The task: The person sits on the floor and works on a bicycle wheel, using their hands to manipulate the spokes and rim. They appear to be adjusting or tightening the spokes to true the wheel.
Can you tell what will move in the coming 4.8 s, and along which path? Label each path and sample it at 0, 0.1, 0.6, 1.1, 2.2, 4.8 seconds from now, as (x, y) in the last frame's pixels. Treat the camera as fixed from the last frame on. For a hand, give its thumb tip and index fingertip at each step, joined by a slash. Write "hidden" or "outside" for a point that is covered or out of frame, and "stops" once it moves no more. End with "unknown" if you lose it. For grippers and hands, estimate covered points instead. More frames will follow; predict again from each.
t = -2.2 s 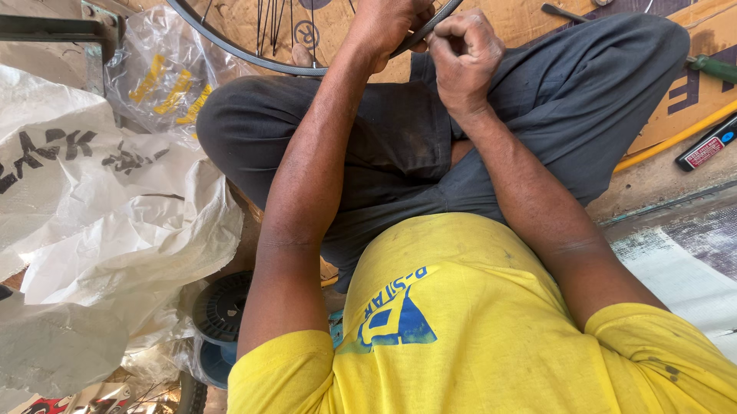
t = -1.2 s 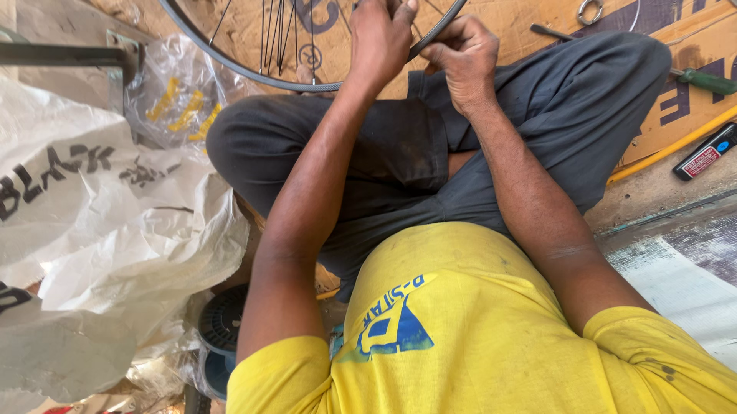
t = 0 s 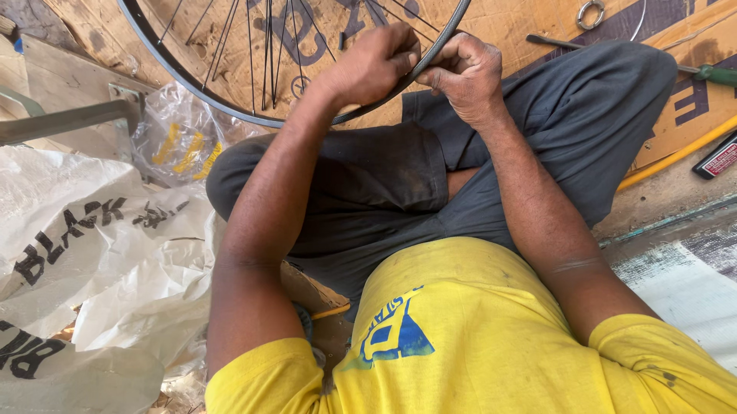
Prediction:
left hand: (418, 53)/(412, 55) (422, 46)/(400, 58) (417, 52)/(412, 56) (423, 43)/(402, 61) (413, 26)/(403, 45) (399, 37)/(392, 42)

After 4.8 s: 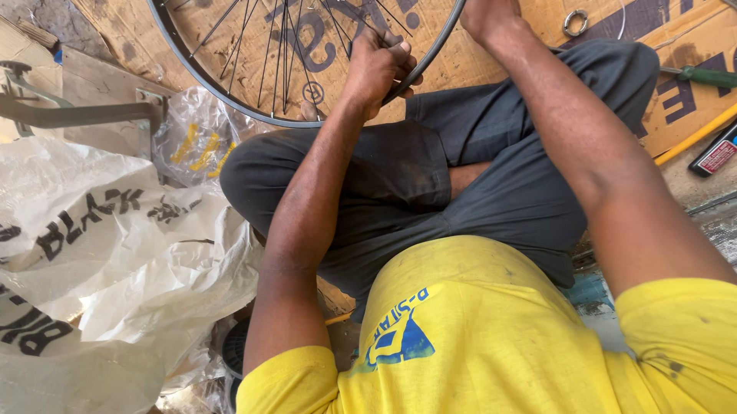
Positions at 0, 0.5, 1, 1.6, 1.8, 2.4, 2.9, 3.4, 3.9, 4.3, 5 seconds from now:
spoked bicycle wheel: (302, 37) (304, 41) (299, 31) (299, 58) (300, 55) (303, 41) (302, 46) (299, 48) (301, 34) stops
small silver spoke nipples: hidden hidden (512, 11) (451, 74) hidden hidden hidden hidden hidden hidden hidden
left hand: (403, 40)/(397, 44) (406, 44)/(397, 47) (400, 35)/(396, 36) (406, 38)/(405, 45) (406, 38)/(404, 45) (410, 40)/(409, 48) (414, 46)/(396, 46) (418, 49)/(409, 59) (420, 49)/(405, 62) (420, 52)/(408, 66) (417, 53)/(407, 68)

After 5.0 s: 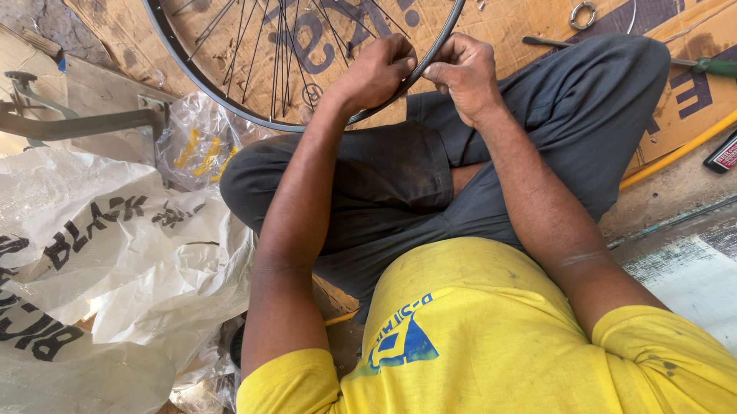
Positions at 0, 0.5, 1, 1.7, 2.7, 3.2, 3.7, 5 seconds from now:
spoked bicycle wheel: (302, 37) (292, 30) (308, 33) (298, 16) (287, 61) (290, 57) (292, 51) (298, 46)
left hand: (415, 52)/(406, 67) (414, 53)/(394, 75) (377, 18)/(356, 16) outside (314, 13)/(313, 14) (322, 14)/(310, 10) (320, 2)/outside (336, 22)/(330, 7)
right hand: (427, 66)/(432, 61) (475, 28)/(468, 16) (480, 30)/(472, 34) (469, 31)/(463, 39) (448, 35)/(448, 41) (449, 31)/(448, 40) (449, 33)/(447, 42) (451, 31)/(446, 33)

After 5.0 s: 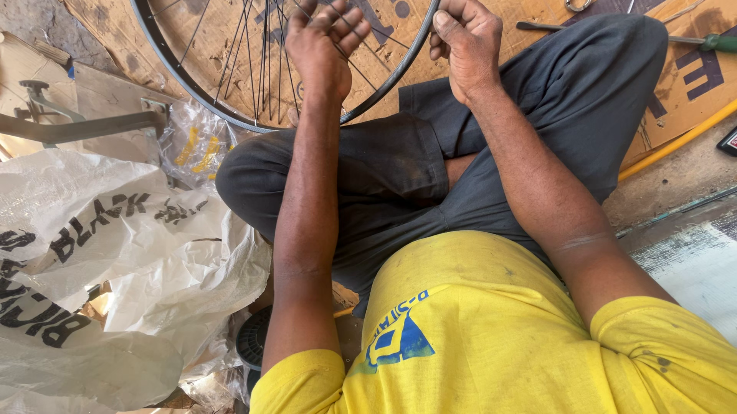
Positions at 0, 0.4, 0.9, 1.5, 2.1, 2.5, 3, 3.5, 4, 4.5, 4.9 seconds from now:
left hand: (320, 12)/outside (350, 19)/(358, 10) (381, 35)/(379, 40) (391, 28)/(387, 32) (393, 32)/(390, 35) (395, 36)/(376, 33) (400, 47)/(396, 54) (407, 39)/(391, 54) (397, 48)/(394, 60) (383, 71)/(367, 84) (383, 20)/(376, 27)
right hand: (438, 14)/(433, 16) (443, 14)/(438, 14) (418, 68)/(416, 60) (407, 64)/(412, 63) (403, 61)/(413, 63) (403, 59)/(417, 48) (412, 60)/(416, 51) (412, 61)/(416, 53) (471, 10)/(466, 4) (441, 20)/(446, 18) (424, 34)/(426, 30)

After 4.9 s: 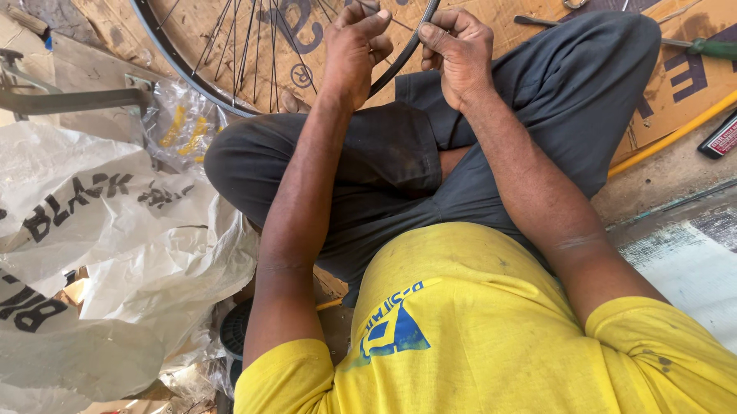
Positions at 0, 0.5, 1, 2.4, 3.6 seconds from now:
left hand: (383, 9)/(375, 16) (401, 20)/(387, 18) (402, 19)/(389, 17) (412, 14)/(398, 36) (401, 60)/(393, 65)
right hand: (425, 26)/(427, 22) (414, 43)/(421, 39) (412, 37)/(425, 33) outside outside

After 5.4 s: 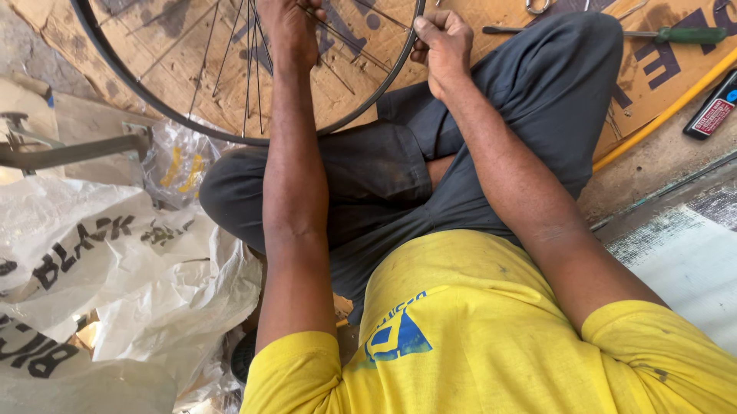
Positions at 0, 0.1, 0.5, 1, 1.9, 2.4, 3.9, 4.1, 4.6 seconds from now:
spoked bicycle wheel: (248, 44) (246, 40) (267, 64) (272, 78) (256, 82) (255, 71) (257, 6) (251, 2) (238, 35)

